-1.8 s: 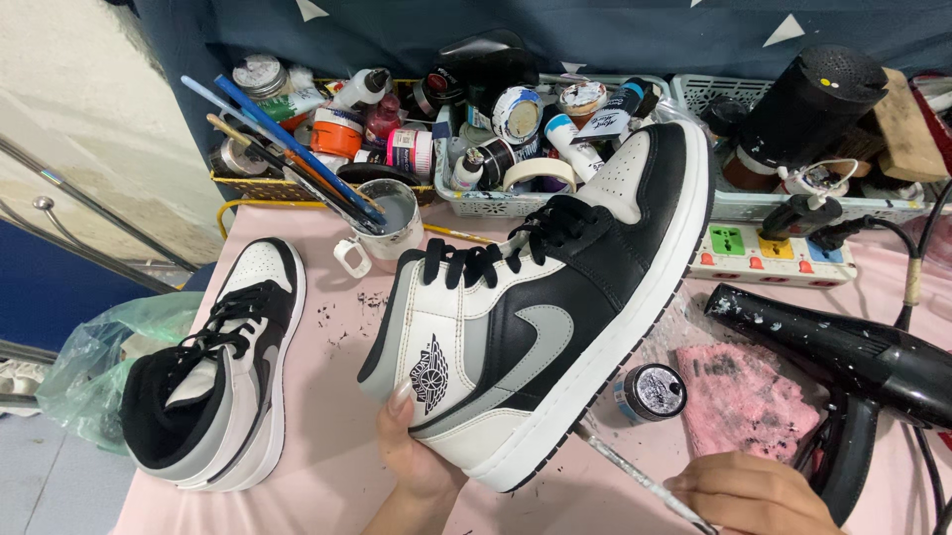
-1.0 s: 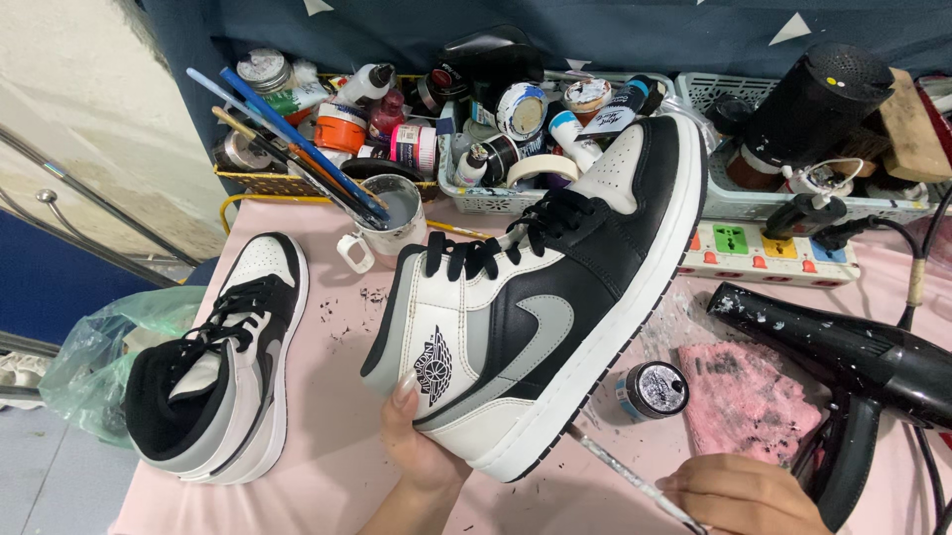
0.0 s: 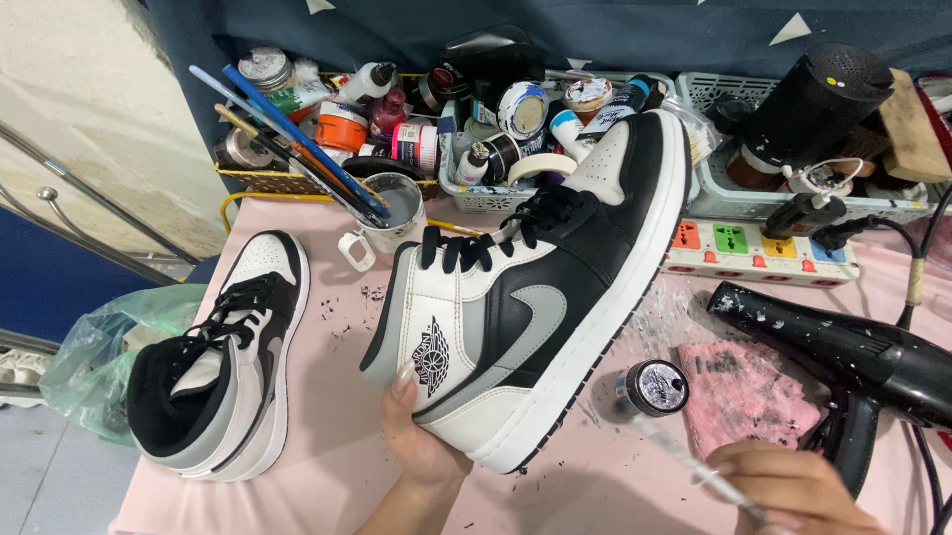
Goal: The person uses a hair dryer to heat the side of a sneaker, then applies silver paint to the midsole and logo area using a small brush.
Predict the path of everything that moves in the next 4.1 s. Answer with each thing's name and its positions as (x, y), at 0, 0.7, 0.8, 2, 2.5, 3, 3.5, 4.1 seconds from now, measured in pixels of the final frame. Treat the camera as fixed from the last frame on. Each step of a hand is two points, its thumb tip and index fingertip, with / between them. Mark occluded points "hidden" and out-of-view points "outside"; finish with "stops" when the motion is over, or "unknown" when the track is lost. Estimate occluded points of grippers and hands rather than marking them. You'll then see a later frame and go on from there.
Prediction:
black, white and grey sneaker: (530, 297) (520, 294) (526, 294) (558, 325) stops
small clear-handled paintbrush: (721, 486) (794, 466) (801, 467) (772, 469) (775, 470) (772, 467) (785, 475) (777, 472)
left hand: (405, 375)/(449, 319) (403, 374)/(444, 319) (403, 376)/(446, 319) (403, 378)/(455, 338) (405, 378)/(451, 342) (407, 381)/(454, 336) (407, 385)/(452, 336) (409, 386)/(458, 329)
right hand: (764, 517)/(758, 496) (841, 485)/(802, 473) (843, 483)/(801, 472) (795, 495)/(818, 481) (798, 487)/(820, 484) (795, 475)/(801, 483) (811, 492)/(822, 496) (794, 485)/(800, 481)

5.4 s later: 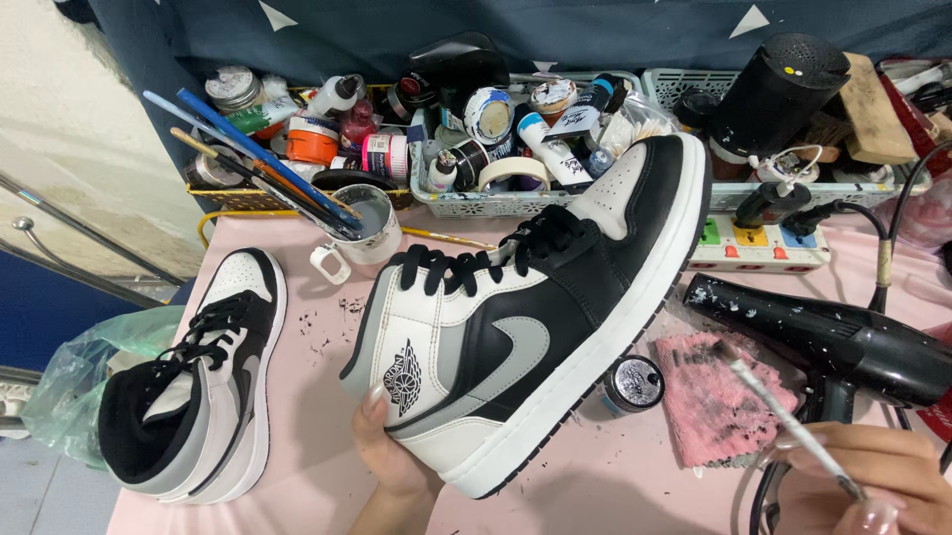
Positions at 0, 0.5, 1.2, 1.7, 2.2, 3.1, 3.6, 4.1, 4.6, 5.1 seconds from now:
black, white and grey sneaker: (522, 325) (527, 330) (529, 331) (527, 329) (526, 327) (523, 323) (494, 306) (489, 308) (496, 302) (501, 307)
small clear-handled paintbrush: (826, 461) (759, 468) (745, 471) (736, 469) (731, 468) (716, 474) (865, 427) (848, 471) (861, 480) (855, 491)
left hand: (375, 394)/(421, 344) (378, 398)/(427, 344) (379, 401)/(428, 344) (380, 398)/(428, 345) (382, 399)/(429, 348) (379, 398)/(426, 350) (372, 386)/(415, 325) (384, 378)/(418, 331) (421, 381)/(415, 325) (414, 375)/(412, 314)
right hand: (853, 480)/(802, 451) (786, 484)/(797, 497) (763, 471)/(782, 478) (752, 494)/(765, 490) (753, 480)/(746, 477) (765, 496)/(745, 470) (906, 440)/(859, 438) (837, 457)/(856, 469) (818, 446)/(844, 460) (801, 450)/(823, 461)

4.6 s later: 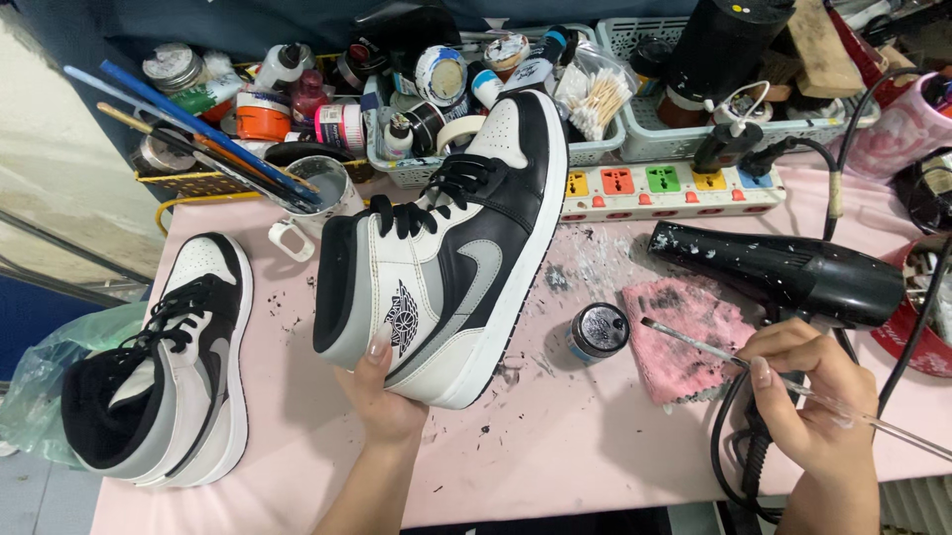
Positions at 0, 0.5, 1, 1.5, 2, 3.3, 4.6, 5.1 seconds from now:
black, white and grey sneaker: (451, 259) (455, 262) (457, 267) (458, 266) (460, 269) (474, 285) stops
small clear-handled paintbrush: (796, 388) (790, 398) (755, 386) (737, 391) (722, 383) (651, 414) stops
left hand: (381, 339)/(373, 288) (373, 332)/(369, 277) (371, 335)/(386, 292) (375, 335)/(386, 292) (371, 335)/(386, 290) (339, 370)/(383, 325) (345, 384)/(377, 316) (345, 385)/(378, 312)
right hand: (758, 363)/(781, 372) (743, 369)/(762, 376) (708, 363)/(726, 367) (693, 370)/(707, 369) (687, 368)/(698, 368) (674, 421)/(685, 423) (677, 409)/(694, 430) (671, 417)/(693, 432)

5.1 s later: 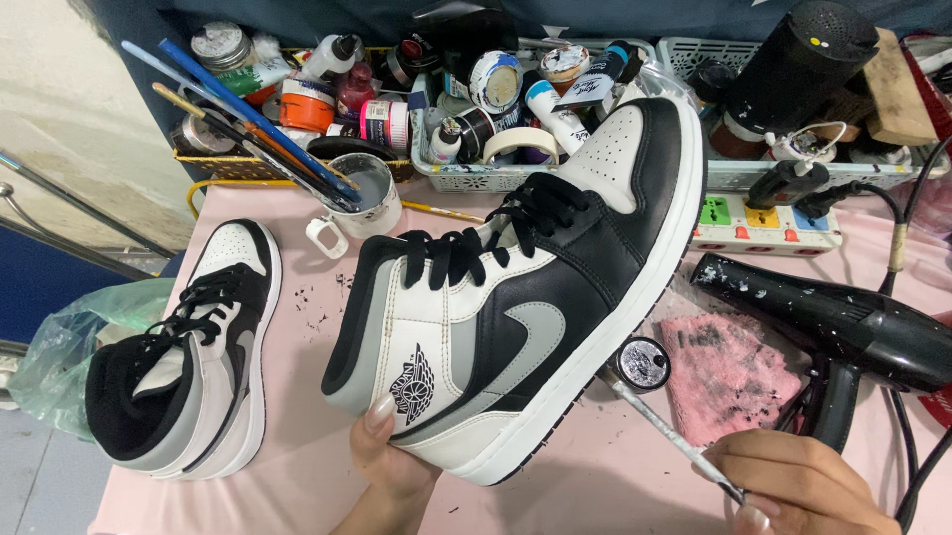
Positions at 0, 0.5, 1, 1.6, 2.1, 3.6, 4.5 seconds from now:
small clear-handled paintbrush: (711, 471) (712, 473) (719, 469) (709, 477) (695, 477) (695, 478) (673, 489)
left hand: (384, 403)/(419, 323) (383, 401)/(421, 323) (381, 401)/(418, 324) (383, 399)/(420, 320) (382, 398)/(420, 319) (383, 393)/(418, 318) (384, 383)/(425, 311)
right hand: (734, 479)/(758, 499) (732, 488)/(761, 505) (736, 477)/(756, 488) (734, 488)/(746, 495) (723, 488)/(752, 507) (717, 498)/(734, 499) (701, 501)/(718, 502)

